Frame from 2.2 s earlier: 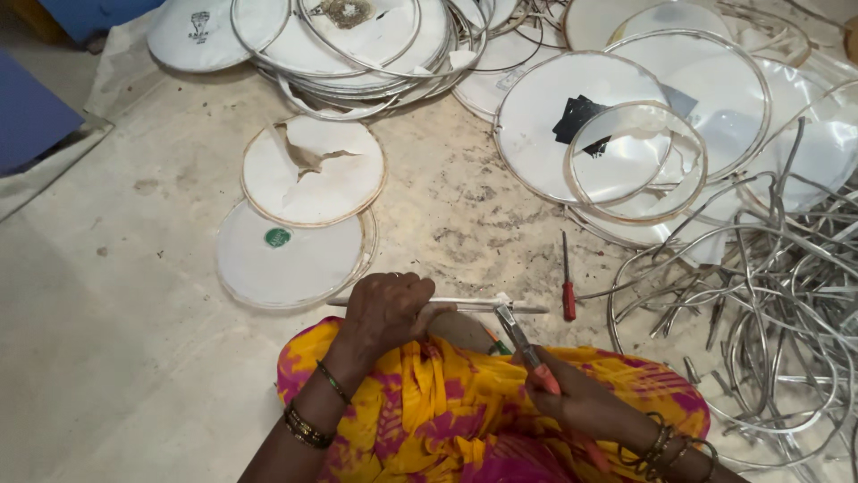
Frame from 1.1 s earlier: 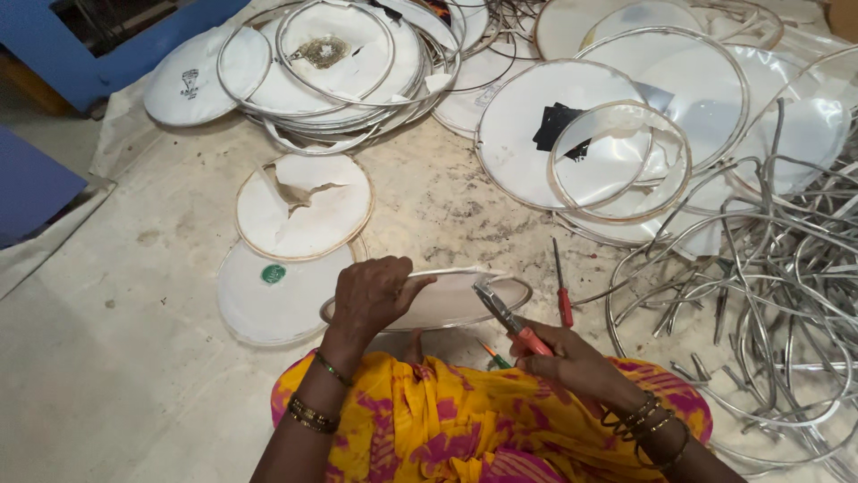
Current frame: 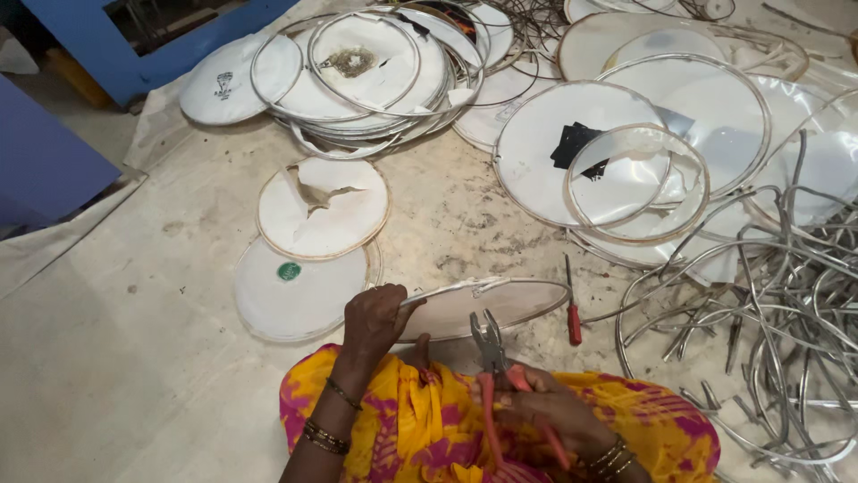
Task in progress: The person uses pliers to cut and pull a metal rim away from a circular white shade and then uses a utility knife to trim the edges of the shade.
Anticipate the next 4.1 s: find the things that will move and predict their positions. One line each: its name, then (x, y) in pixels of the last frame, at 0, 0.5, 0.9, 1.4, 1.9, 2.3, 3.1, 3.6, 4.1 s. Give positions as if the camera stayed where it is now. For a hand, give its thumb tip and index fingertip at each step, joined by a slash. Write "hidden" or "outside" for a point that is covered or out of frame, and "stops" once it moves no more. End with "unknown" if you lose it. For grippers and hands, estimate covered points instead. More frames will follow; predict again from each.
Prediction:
round white shade with metal rim: (463, 310) (451, 304) (412, 284) (423, 279) (435, 277) (433, 275) (403, 273) stops
red-handled pliers: (503, 380) (508, 408) (561, 377) (574, 296) (552, 265) (553, 261) (544, 309) (534, 287) (539, 312)
left hand: (422, 299)/(399, 311) (408, 283)/(401, 281) (417, 257)/(404, 257) (453, 237)/(434, 240) (474, 224)/(461, 230) (473, 228)/(457, 233) (391, 242)/(378, 243) (404, 237)/(387, 240) (415, 246)/(393, 245)
right hand: (505, 396)/(491, 381) (508, 434)/(511, 407) (567, 422)/(528, 382) (569, 334)/(564, 293) (547, 291)/(548, 255) (553, 291)/(547, 255) (537, 335)/(513, 304) (530, 327)/(527, 292) (531, 336)/(539, 325)

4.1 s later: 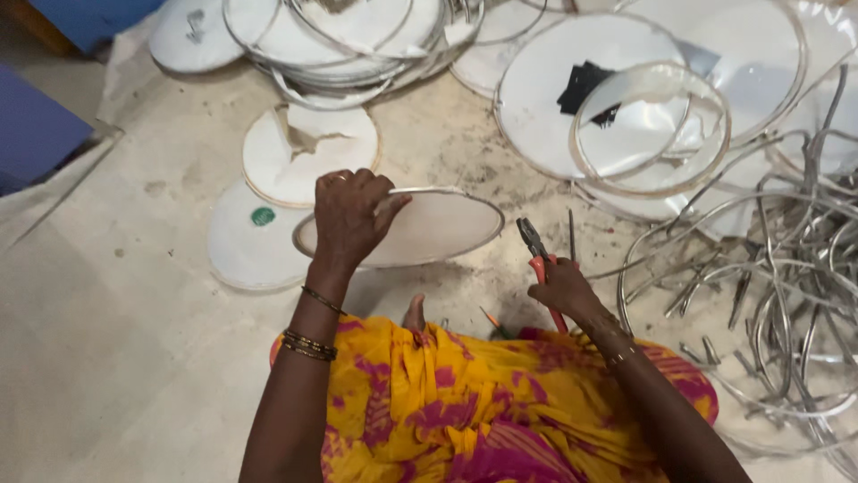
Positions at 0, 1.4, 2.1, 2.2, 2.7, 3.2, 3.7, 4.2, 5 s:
round white shade with metal rim: (399, 228) (408, 227) (404, 231) (404, 229) (400, 228) (394, 212) (442, 233) (435, 255) (374, 443)
red-handled pliers: (543, 266) (519, 301) stops
green and orange screwdriver-like tool: (499, 327) (499, 327) (499, 327) (499, 323) (498, 304) (500, 270) (521, 257) (631, 313) (565, 467)
left hand: (409, 197)/(385, 196) (424, 197)/(401, 202) (423, 198)/(401, 203) (418, 197)/(396, 203) (410, 198)/(387, 203) (352, 205)/(346, 199) (493, 294)/(488, 250) (442, 271)/(407, 195) (365, 363)/(342, 349)
right hand: (533, 290)/(542, 279) (481, 312)/(476, 307) (508, 299)/(509, 285) (498, 315)/(501, 313) (491, 304)/(500, 305) (479, 259)/(477, 261) (499, 236)/(495, 244) (574, 268)/(559, 256) (550, 323)/(536, 296)

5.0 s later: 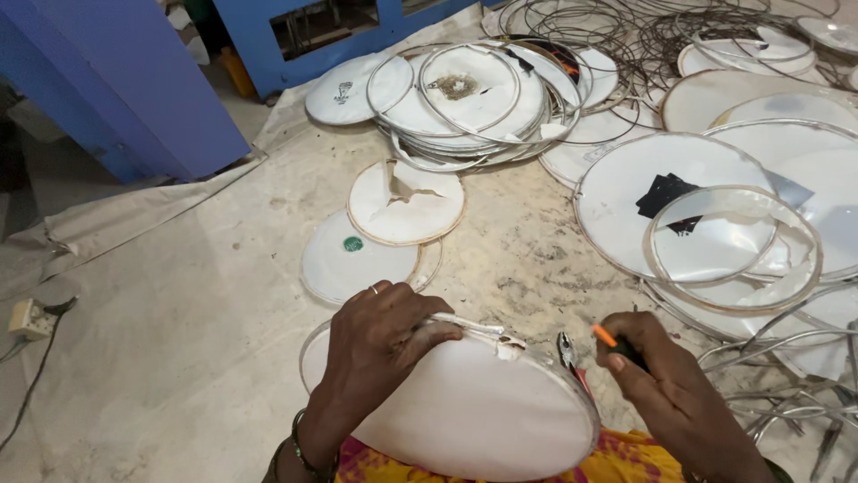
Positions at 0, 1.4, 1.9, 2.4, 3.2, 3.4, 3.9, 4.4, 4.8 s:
round white shade with metal rim: (450, 396) (443, 419) (406, 410) (405, 405) (391, 417) (392, 411) (395, 419) (401, 428) (410, 425)
green and orange screwdriver-like tool: (615, 345) (517, 350) (441, 320) (420, 321) (440, 316) (431, 318) (410, 323) (392, 301) (377, 302)
left hand: (458, 332)/(443, 318) (402, 351)/(392, 338) (386, 317)/(377, 316) (381, 322)/(370, 313) (379, 359)/(367, 346) (373, 362)/(362, 343) (378, 374)/(366, 355) (388, 384)/(380, 367) (393, 380)/(380, 367)
right hand: (606, 355)/(597, 334) (536, 370)/(516, 338) (461, 328)/(453, 309) (442, 332)/(434, 310) (460, 321)/(447, 329) (452, 342)/(441, 354) (429, 332)/(418, 331) (441, 299)/(407, 302) (428, 297)/(399, 298)

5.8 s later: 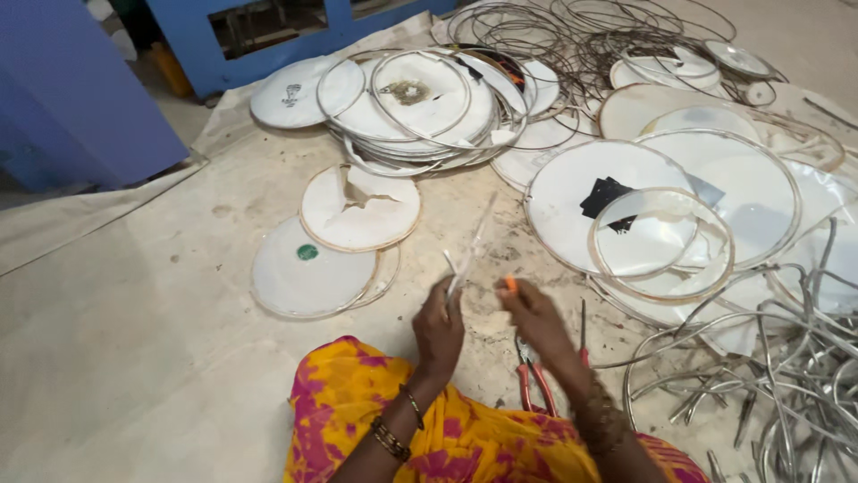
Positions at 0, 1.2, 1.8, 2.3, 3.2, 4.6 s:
round white shade with metal rim: (459, 275) (386, 300) (381, 325) (376, 325) stops
green and orange screwdriver-like tool: (512, 288) (503, 321) (562, 369) (555, 363) stops
left hand: (457, 290)/(455, 277) (434, 275)/(419, 256) (438, 287)/(423, 278) (437, 284)/(420, 276) (441, 289)/(421, 281) (428, 290)/(408, 282)
right hand: (505, 291)/(500, 285) (490, 327)/(486, 313) (508, 333)/(512, 316) (455, 321)/(462, 313) (465, 309)/(468, 303) (461, 338)/(467, 329)

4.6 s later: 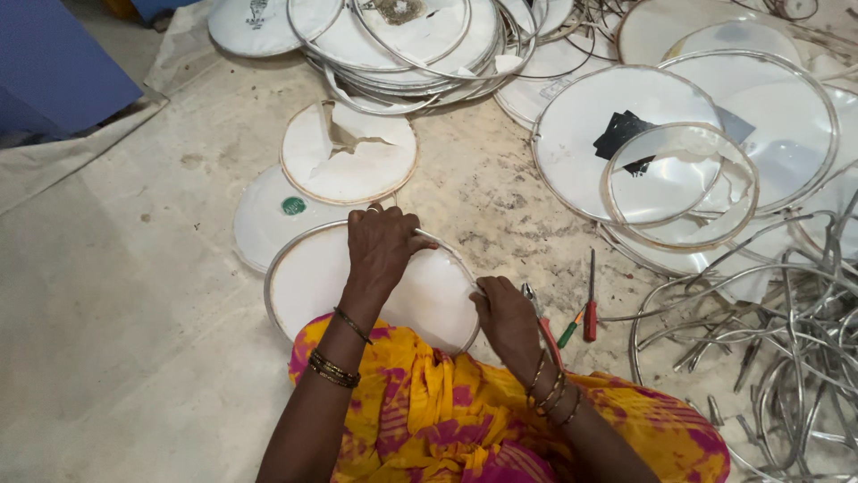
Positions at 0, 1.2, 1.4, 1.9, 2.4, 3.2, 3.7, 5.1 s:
round white shade with metal rim: (374, 288) (369, 308) (363, 303) (383, 235) (438, 272) (461, 292) (459, 290) (407, 414)
green and orange screwdriver-like tool: (572, 326) (572, 326) (572, 326) (572, 326) (583, 301) (721, 238) (691, 245) hidden
left hand: (436, 246)/(412, 238) (428, 274)/(415, 266) (397, 269)/(385, 260) (358, 229)/(340, 220) (395, 240)/(384, 234) (462, 287)/(455, 275) (459, 283)/(453, 275) (436, 307)/(409, 297)
right hand: (472, 298)/(478, 287) (485, 318)/(476, 308) (540, 297)/(534, 285) (565, 334)/(572, 328) (567, 304)/(575, 305) (561, 307)/(551, 287) (554, 306)/(544, 289) (588, 305)/(579, 268)

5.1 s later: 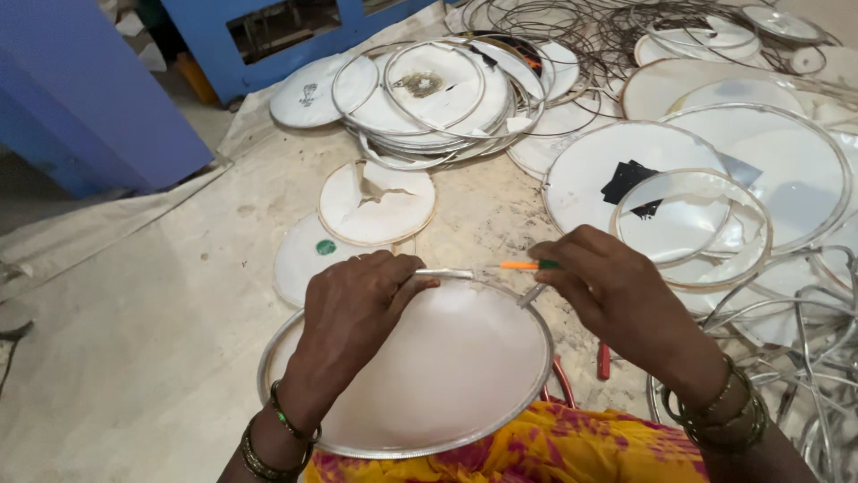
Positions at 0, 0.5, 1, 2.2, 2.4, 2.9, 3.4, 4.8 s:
round white shade with metal rim: (406, 365) (442, 253) (434, 265) (346, 415) (339, 416) (359, 413) (351, 400) (316, 432)
green and orange screwdriver-like tool: (539, 266) (477, 262) (422, 278) outside outside (251, 380) (249, 325) (234, 361)
left hand: (430, 283)/(412, 278) (380, 239)/(372, 236) (552, 341)/(488, 257) (317, 399)/(295, 375) (313, 397)/(289, 377) (341, 375)/(324, 357) (327, 382)/(303, 360) (212, 424)/(239, 385)
right hand: (544, 281)/(537, 255) (547, 252)/(534, 256) (514, 264)/(504, 233) (482, 395)/(464, 360) (458, 407)/(437, 372) (341, 382)/(346, 344) (339, 338)/(348, 340) (351, 366)/(353, 345)

